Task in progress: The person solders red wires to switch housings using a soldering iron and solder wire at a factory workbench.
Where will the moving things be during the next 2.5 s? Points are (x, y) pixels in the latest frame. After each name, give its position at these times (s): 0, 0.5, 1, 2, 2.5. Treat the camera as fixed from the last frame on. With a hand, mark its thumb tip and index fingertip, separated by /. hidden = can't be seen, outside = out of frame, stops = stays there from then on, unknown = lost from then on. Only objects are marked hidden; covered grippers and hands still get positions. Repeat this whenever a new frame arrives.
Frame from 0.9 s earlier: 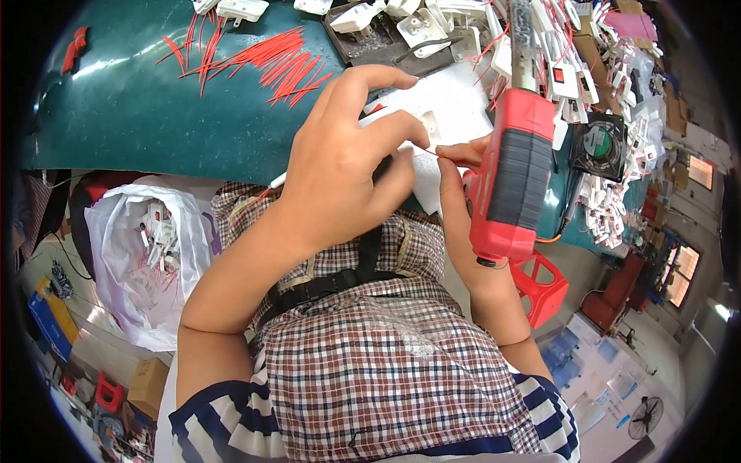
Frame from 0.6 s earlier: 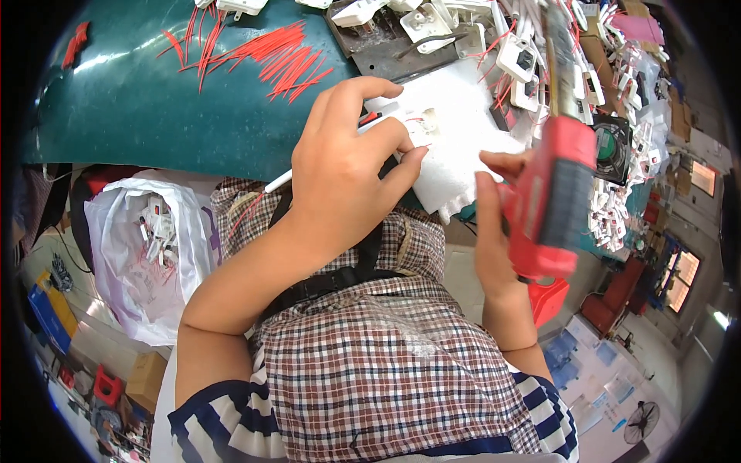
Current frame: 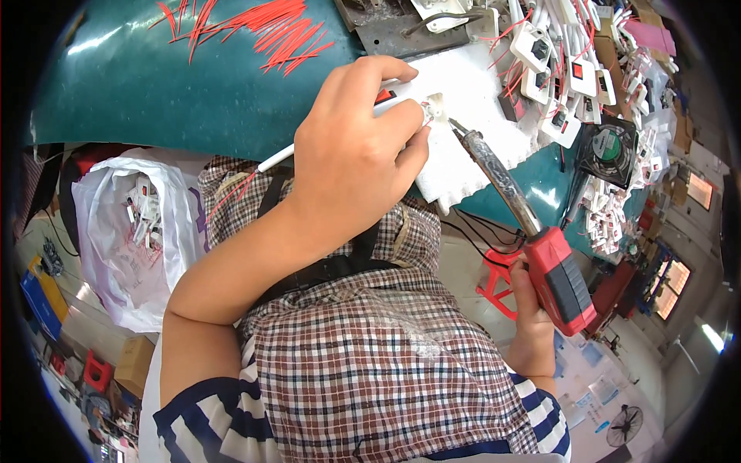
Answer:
red and black soldering gun: (553, 269) (535, 260) (535, 263) (630, 152) (636, 122)
left hand: (417, 131)/(405, 132) (416, 130)/(409, 130) (418, 134)/(414, 129) (410, 132)/(401, 125) (413, 122)/(409, 70)
right hand: (506, 272)/(517, 252) (506, 254)/(515, 248) (506, 260)/(522, 249) (585, 127)/(615, 134) (594, 98)/(624, 112)

